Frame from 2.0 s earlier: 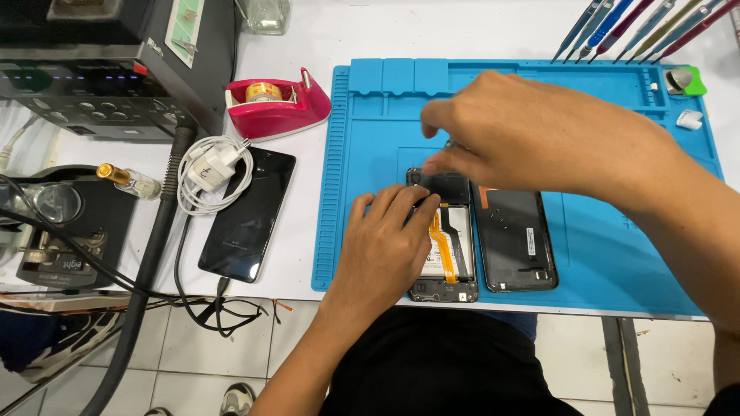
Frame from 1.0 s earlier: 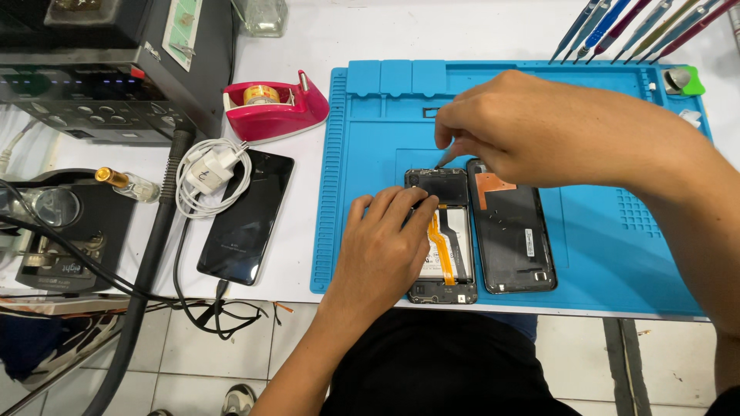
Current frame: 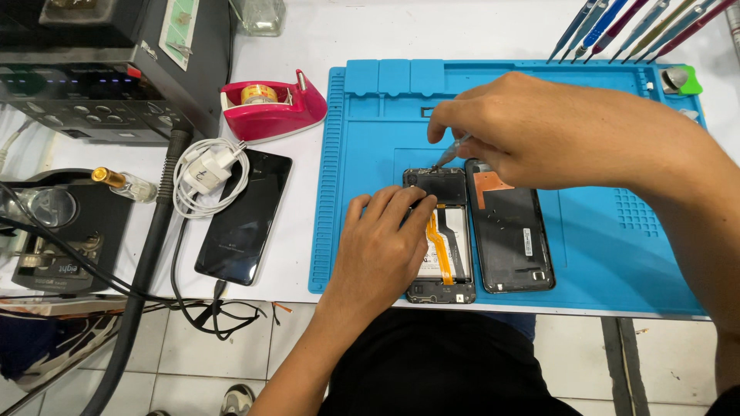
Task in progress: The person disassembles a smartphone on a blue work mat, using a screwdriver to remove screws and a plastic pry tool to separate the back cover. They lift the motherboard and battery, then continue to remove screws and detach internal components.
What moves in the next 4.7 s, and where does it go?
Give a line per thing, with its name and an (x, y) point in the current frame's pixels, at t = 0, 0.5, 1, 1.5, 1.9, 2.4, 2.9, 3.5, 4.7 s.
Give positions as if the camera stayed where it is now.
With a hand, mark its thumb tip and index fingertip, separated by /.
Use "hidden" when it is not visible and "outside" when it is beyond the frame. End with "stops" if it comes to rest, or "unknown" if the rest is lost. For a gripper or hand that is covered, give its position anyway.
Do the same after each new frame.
silver precision screwdriver: (453, 149) (514, 138) (483, 144) (554, 180) (619, 172) (489, 175) (428, 188) (422, 188) (416, 190)
left hand: (419, 225)/(431, 197) (425, 208)/(422, 183) (421, 201)/(414, 187) (482, 224)/(468, 222) (497, 227)/(508, 210) (422, 244)/(418, 215) (443, 264)/(422, 213) stops
right hand: (462, 158)/(442, 148) (517, 145)/(498, 153) (489, 151)/(471, 150) (552, 189)/(531, 192) (622, 171)/(604, 166) (514, 178)/(498, 175) (444, 185)/(441, 188) (439, 179)/(440, 186) (419, 180)/(432, 187)

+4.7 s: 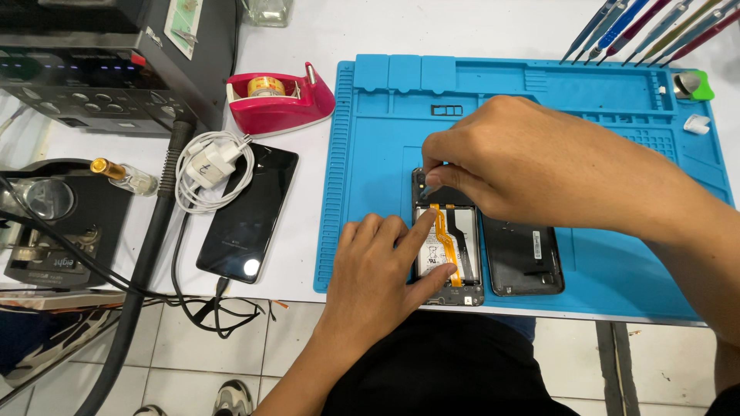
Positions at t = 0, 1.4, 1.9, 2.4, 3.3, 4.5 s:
silver precision screwdriver: (430, 190) hidden (433, 188) (437, 186) (446, 182) hidden
right hand: (434, 179)/(447, 186) (448, 189)/(443, 202) (435, 197)/(455, 199) (432, 188)/(497, 194) (435, 201)/(463, 198) (464, 188)/(448, 196)

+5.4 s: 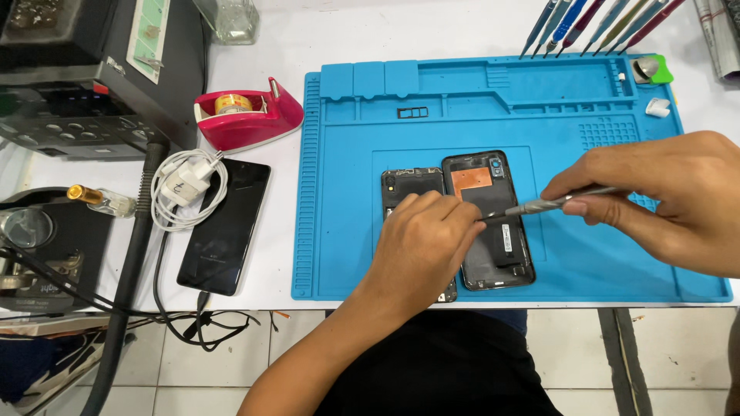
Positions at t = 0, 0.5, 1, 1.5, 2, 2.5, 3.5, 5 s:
silver precision screwdriver: (567, 201) (583, 176) (423, 162) (401, 155) (401, 154) (382, 166) (385, 166) hidden
left hand: (479, 222)/(471, 224) (429, 232)/(437, 218) (422, 261)/(429, 222) (413, 264)/(424, 222) stops
right hand: (569, 206)/(548, 200) (578, 185)/(567, 175) (428, 155)/(443, 162) (408, 143)/(414, 150) (402, 142)/(415, 149) (381, 152)/(418, 156) (393, 147)/(406, 160) (391, 160)/(402, 154)

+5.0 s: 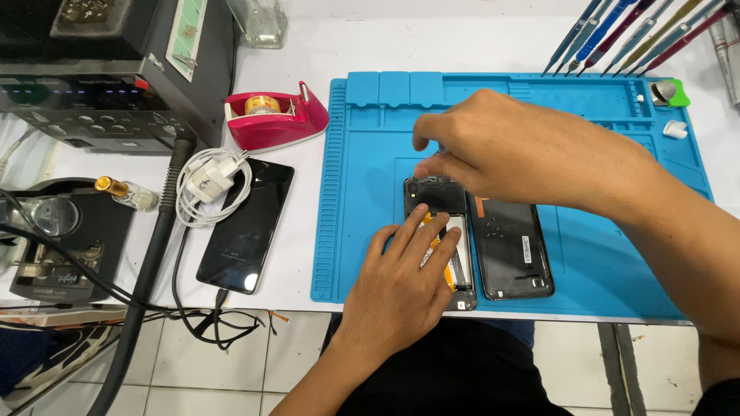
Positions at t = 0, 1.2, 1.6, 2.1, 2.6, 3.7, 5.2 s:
silver precision screwdriver: hidden (434, 163) (519, 164) (624, 232) (640, 204) hidden (588, 258)
left hand: (439, 272)/(457, 229) (439, 273)/(457, 230) (436, 267)/(451, 231) (512, 242)/(493, 253) (430, 225)/(421, 206) (422, 236)/(408, 209) (421, 236)/(408, 209)
right hand: (426, 166)/(436, 162) (452, 157)/(452, 168) (518, 174)/(501, 163) (606, 242)/(585, 236) (629, 218)/(609, 196) (502, 208)/(509, 207) (446, 209)/(448, 205)

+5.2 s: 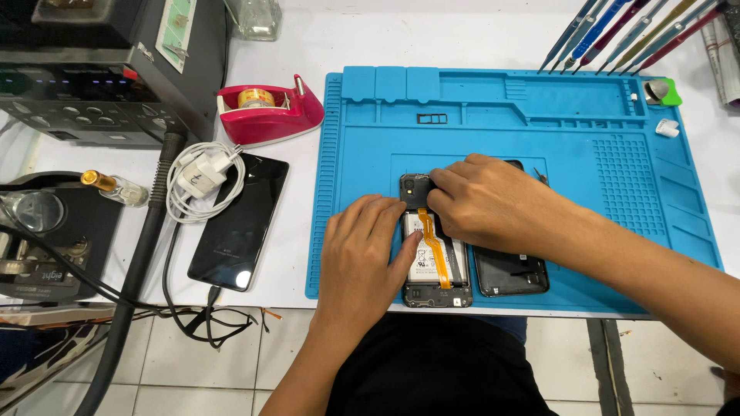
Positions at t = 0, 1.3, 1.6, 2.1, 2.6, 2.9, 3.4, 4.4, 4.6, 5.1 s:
black plastic motherboard cover: (420, 191) (472, 152) (507, 186) hidden hidden hidden hidden hidden hidden hidden
left hand: (418, 233)/(405, 206) (416, 233)/(402, 191) (416, 233)/(403, 191) (416, 233)/(402, 192) (421, 233)/(387, 186) (421, 232)/(387, 185) (420, 233)/(388, 188) (422, 232)/(390, 187) (422, 233)/(390, 188) (420, 232)/(399, 192)
right hand: (443, 205)/(444, 201) (495, 159)/(489, 149) (520, 187)/(504, 152) (503, 179)/(500, 146) (430, 178)/(452, 181) (438, 176)/(451, 181) (438, 179)/(442, 185) (453, 181)/(469, 177) (453, 178)/(476, 178) (460, 179)/(470, 181)

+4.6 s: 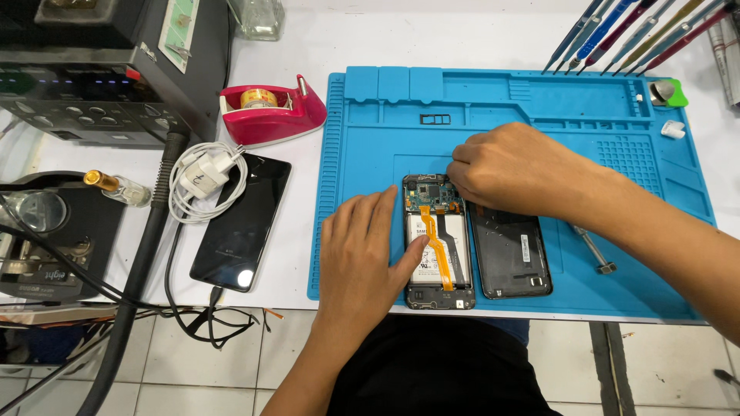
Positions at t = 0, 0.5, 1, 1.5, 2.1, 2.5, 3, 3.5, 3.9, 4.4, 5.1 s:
opened smartphone with exposed battery: (437, 242) (437, 242) (437, 242) (457, 236) (454, 232) (451, 233) (462, 235) (474, 242) (477, 245) (478, 245) (481, 231)
thin metal pry pick: (661, 89) (661, 89) (661, 89) (661, 89) (661, 89) (669, 90) (614, 194) (586, 209) (628, 213) (596, 229) (585, 212)
left hand: (425, 234)/(394, 189) (423, 233)/(403, 193) (424, 232)/(401, 190) (495, 252)/(426, 162) (488, 245)/(421, 154) (487, 244)/(419, 155) (497, 277)/(432, 150) (508, 290)/(436, 156) (499, 269)/(437, 173) (487, 259)/(455, 198) (476, 252)/(516, 203)
right hand: (456, 180)/(480, 179) (463, 180)/(473, 183) (449, 185)/(475, 181) (483, 175)/(511, 188) (678, 83)/(681, 70) (664, 88)/(679, 82) (586, 202)/(571, 210) (560, 214)/(553, 222) (594, 216)/(581, 218) (564, 237)/(552, 230) (560, 225)/(541, 230)

